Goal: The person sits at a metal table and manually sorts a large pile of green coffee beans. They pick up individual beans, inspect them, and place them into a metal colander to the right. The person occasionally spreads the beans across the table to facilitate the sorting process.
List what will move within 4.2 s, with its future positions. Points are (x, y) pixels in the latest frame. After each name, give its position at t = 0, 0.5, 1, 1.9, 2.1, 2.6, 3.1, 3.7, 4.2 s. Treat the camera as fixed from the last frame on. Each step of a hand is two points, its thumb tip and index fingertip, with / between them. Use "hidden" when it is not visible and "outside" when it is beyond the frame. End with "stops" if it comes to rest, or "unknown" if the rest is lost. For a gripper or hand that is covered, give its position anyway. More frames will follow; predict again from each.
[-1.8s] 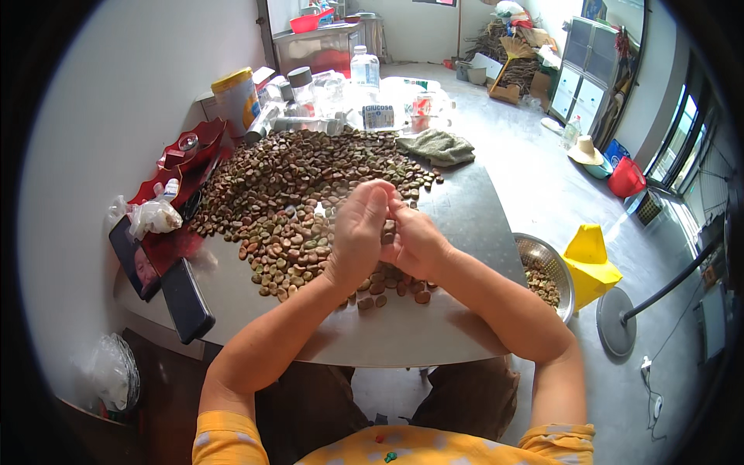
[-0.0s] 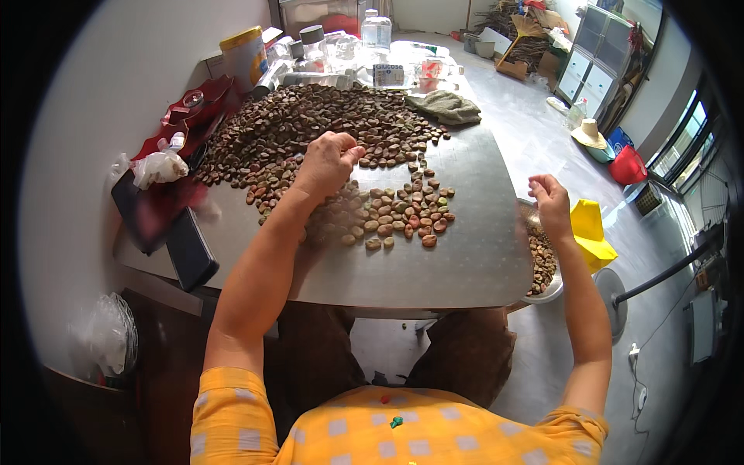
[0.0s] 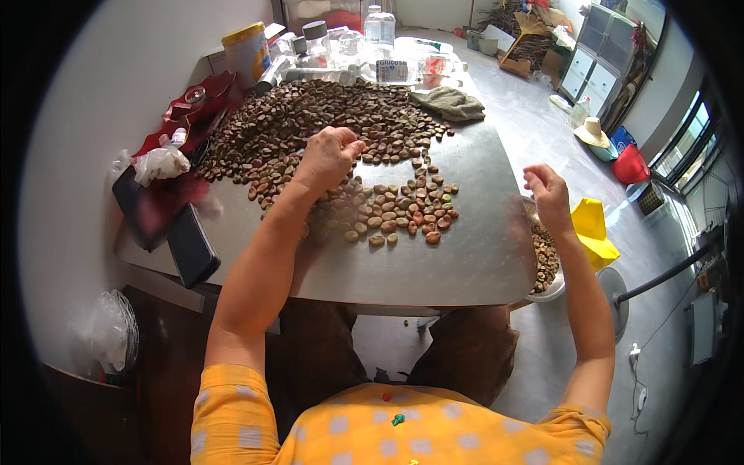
handful of brown beans: hidden hidden hidden (414, 131) (414, 136) (413, 149) (413, 163) hidden hidden
left hand: (361, 143)/(353, 142) (362, 153)/(355, 151) (367, 155)/(368, 150) (369, 145)/(368, 146) (357, 130)/(367, 124) (364, 178)/(361, 171) (365, 177)/(365, 170) (380, 165)/(375, 161) (382, 166)/(379, 165)
right hand: (529, 174)/(524, 172) (401, 147)/(396, 138) (387, 160)/(385, 158) (420, 122)/(413, 125) (405, 139)/(402, 147) (393, 177)/(399, 172) (403, 136)/(397, 143) (403, 182)/(408, 175) (399, 151)/(405, 157)

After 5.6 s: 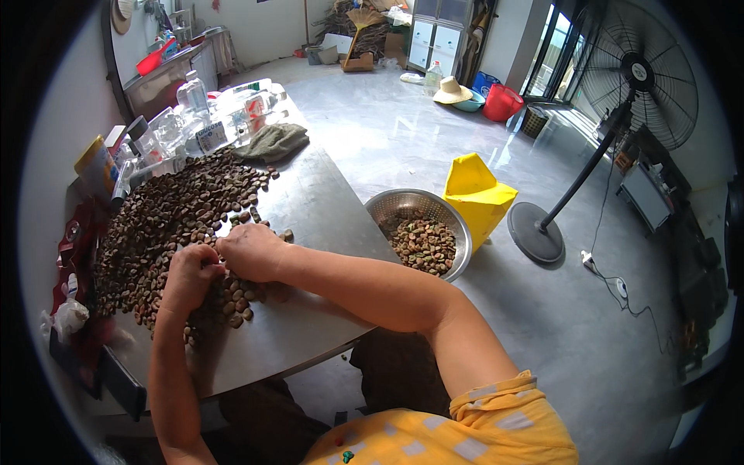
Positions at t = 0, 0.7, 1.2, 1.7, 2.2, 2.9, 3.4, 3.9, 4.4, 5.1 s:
left hand: (218, 270)/(212, 261) (219, 272)/(209, 265) (224, 259)/(214, 257) (230, 263)/(230, 257) (237, 269)/(235, 261) (199, 233)/(199, 233) (204, 239)/(202, 238) (209, 253)/(207, 248) (214, 257)/(210, 250) (217, 260)/(207, 254)
right hand: (232, 264)/(231, 256) (228, 262)/(230, 255) (227, 247)/(235, 240) (225, 240)/(235, 244) (249, 255)/(250, 245) (237, 253)/(238, 248) (227, 232)/(238, 233) (245, 254)/(251, 242) (241, 253)/(251, 242) (237, 245)/(248, 237)

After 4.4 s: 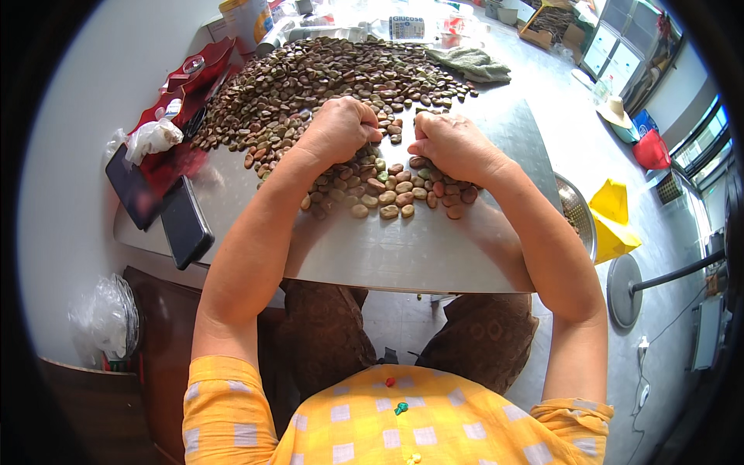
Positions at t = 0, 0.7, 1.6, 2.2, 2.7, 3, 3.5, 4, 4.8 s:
handful of brown beans: hidden hidden (427, 145) (425, 142) (422, 138) (411, 143) (405, 135) (445, 119) hidden
small handful of brown beans: hidden hidden (355, 117) (367, 114) (377, 111) (382, 110) hidden hidden hidden
left hand: (375, 137)/(373, 128) (377, 142)/(369, 131) (369, 97)/(371, 101) (365, 144)/(357, 136) (386, 118)/(379, 116) (357, 69)/(387, 82) (364, 60)/(398, 65) (381, 80)/(382, 97) (377, 87)/(375, 96)
right hand: (412, 147)/(427, 142) (411, 137)/(427, 135) (417, 161)/(417, 156) (413, 156)/(419, 148) (408, 112)/(396, 118) (418, 95)/(392, 122) (399, 105)/(394, 116) (425, 97)/(424, 100) (407, 148)/(405, 143)

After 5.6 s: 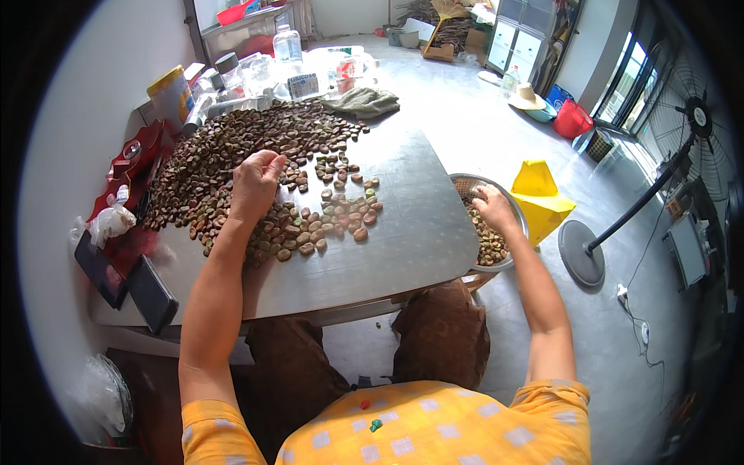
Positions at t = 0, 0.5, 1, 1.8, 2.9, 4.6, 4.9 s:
spread of loose brown beans: (308, 221) (308, 221) (308, 221) (262, 221) (243, 221) (281, 193) (296, 184)
left hand: (281, 157)/(279, 160) (285, 167)/(284, 163) (370, 260)/(369, 248) (374, 336)/(370, 331) (362, 324)/(364, 321) (288, 208)/(264, 176) (305, 201)/(277, 178)
right hand: (475, 199)/(477, 189) (456, 255)/(454, 252) (479, 249)/(478, 236) (308, 216)/(318, 172) (223, 202)/(235, 173) (309, 194)/(313, 165) (323, 192)/(326, 166)

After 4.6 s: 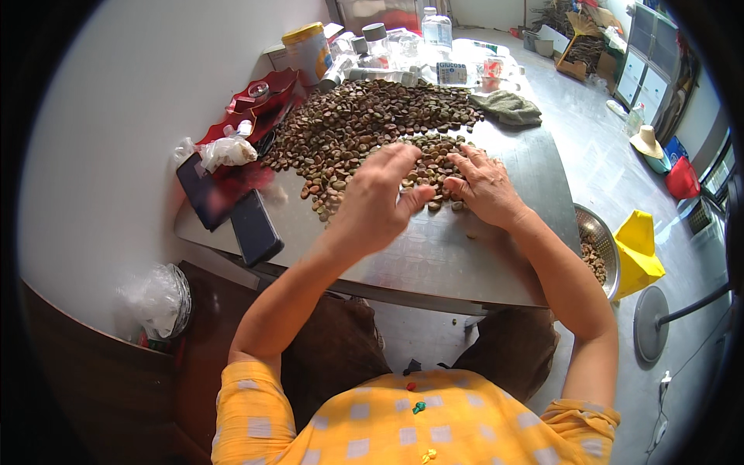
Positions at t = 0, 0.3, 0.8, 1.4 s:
spread of loose brown beans: (421, 174) (438, 171) (451, 186) (451, 186)
left hand: (431, 193)/(413, 156) (438, 188)/(414, 157) (437, 166)/(440, 160) (436, 176)/(439, 175)
right hand: (445, 183)/(453, 155) (458, 184)/(464, 160) (465, 175)/(463, 169) (469, 174)/(471, 173)

